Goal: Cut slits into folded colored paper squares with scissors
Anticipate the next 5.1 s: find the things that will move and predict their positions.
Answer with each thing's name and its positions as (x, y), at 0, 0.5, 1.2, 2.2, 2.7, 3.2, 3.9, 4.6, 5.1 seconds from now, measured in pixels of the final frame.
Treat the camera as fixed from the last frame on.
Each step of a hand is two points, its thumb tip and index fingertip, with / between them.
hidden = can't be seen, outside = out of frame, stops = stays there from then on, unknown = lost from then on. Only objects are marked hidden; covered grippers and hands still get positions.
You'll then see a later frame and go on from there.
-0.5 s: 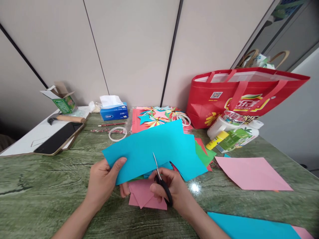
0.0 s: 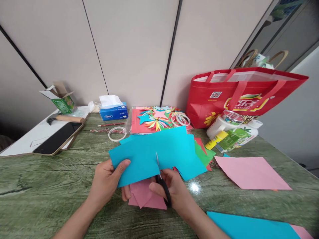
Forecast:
black-handled scissors: (161, 181) (161, 180) (161, 180) (164, 180) (164, 180) (165, 180) (165, 180) (167, 176) (167, 177)
folded turquoise paper sheet: (147, 155) (147, 155) (147, 156) (142, 160) (142, 160) (142, 161) (140, 165) (142, 161) (135, 164)
left hand: (131, 162)/(127, 177) (132, 162)/(126, 177) (133, 162)/(128, 175) (135, 163)/(130, 179) (135, 163)/(131, 176) (135, 163)/(130, 178) (135, 164)/(131, 175) (137, 172)/(142, 184) (134, 164)/(144, 156)
right hand: (148, 190)/(157, 184) (149, 191)/(156, 184) (150, 190)/(154, 184) (149, 191)/(157, 181) (148, 188)/(156, 185) (147, 187)/(162, 190) (149, 189)/(162, 179) (154, 180)/(158, 166) unknown

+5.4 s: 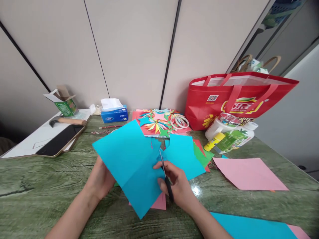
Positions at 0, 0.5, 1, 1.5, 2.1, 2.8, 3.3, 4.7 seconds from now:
black-handled scissors: (166, 178) (176, 165) (184, 161) (188, 158) (189, 157) (159, 179) stops
folded turquoise paper sheet: (132, 166) (136, 165) (145, 154) (149, 158) (146, 150) (143, 141) (144, 145) (144, 144)
left hand: (108, 144)/(124, 144) (125, 155)/(126, 150) (126, 157)/(127, 153) (129, 161)/(132, 162) (129, 159)/(131, 157) (130, 160)/(131, 155) (133, 164)/(134, 159) (132, 163)/(134, 162)
right hand: (160, 183)/(155, 172) (164, 167)/(163, 155) (173, 157)/(178, 151) (176, 155)/(183, 148) (178, 153)/(183, 147) (151, 187)/(151, 177) (151, 189)/(151, 177) (150, 188)/(152, 178)

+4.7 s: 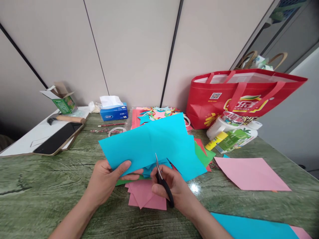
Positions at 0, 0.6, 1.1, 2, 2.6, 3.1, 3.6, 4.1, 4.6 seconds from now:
folded turquoise paper sheet: (145, 143) (144, 143) (145, 144) (133, 151) (136, 151) (136, 151) (138, 152) stops
left hand: (132, 163)/(133, 161) (131, 164)/(133, 162) (132, 164)/(133, 163) (132, 164)/(134, 163) (133, 166)/(134, 166) (133, 165)/(134, 165) (134, 167)/(136, 171) stops

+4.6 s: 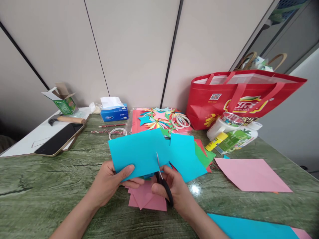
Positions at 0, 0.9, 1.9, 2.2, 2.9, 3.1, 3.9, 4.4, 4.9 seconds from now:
black-handled scissors: (161, 179) (161, 178) (162, 178) (162, 177) (162, 177) (162, 177) (169, 170) (162, 180) (165, 179)
folded turquoise paper sheet: (139, 153) (140, 152) (140, 152) (140, 152) (139, 152) (139, 152) (135, 155) (135, 156) (141, 161)
left hand: (135, 168)/(137, 171) (135, 167)/(137, 172) (135, 167)/(137, 171) (135, 167)/(138, 170) (135, 167)/(137, 170) (135, 167)/(137, 170) (135, 167)/(136, 172) (135, 168)/(136, 174) (140, 171)/(141, 180)
right hand: (151, 190)/(154, 175) (152, 187)/(154, 176) (152, 188)/(153, 177) (152, 187)/(153, 178) (151, 186)/(154, 179) (151, 186)/(153, 179) (158, 173)/(160, 172) (153, 190)/(153, 175) (152, 186)/(152, 176)

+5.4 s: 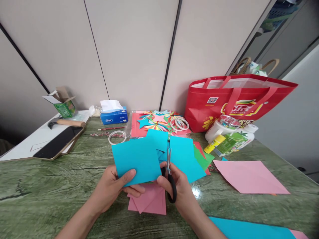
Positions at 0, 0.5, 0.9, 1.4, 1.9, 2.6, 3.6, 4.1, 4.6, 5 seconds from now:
black-handled scissors: (168, 174) (206, 155) (183, 158) (160, 148) (167, 166) (176, 167) (160, 179) (159, 183) stops
folded turquoise paper sheet: (137, 161) (187, 141) (179, 151) stops
turquoise paper square: (158, 139) (158, 139) (158, 139) (154, 139) (135, 147) (137, 164) (124, 151) (127, 153) stops
left hand: (138, 173)/(140, 182) (138, 169)/(141, 166) (132, 163)/(132, 160) (131, 166)/(134, 161) (137, 177)/(136, 172) (135, 173)/(136, 172) (128, 163)/(120, 182) (129, 164)/(118, 182) (129, 166)/(118, 184) (130, 166)/(118, 185)
right hand: (158, 177)/(161, 169) (197, 151)/(203, 147) (182, 155)/(184, 149) (164, 150)/(158, 148) (153, 161)/(165, 160) (161, 163)/(171, 160) (148, 186)/(150, 174) (151, 194)/(148, 182) (150, 196)/(147, 183) (149, 196)/(146, 184)

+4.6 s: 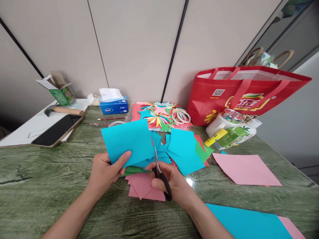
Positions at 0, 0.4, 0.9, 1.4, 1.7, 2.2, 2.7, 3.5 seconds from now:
right hand: (151, 184)/(147, 172) (151, 184)/(147, 174) (150, 184)/(147, 174) (149, 181)/(148, 175) (148, 182)/(148, 176) (148, 182)/(148, 174) (148, 182)/(149, 175) (148, 179)/(150, 178)

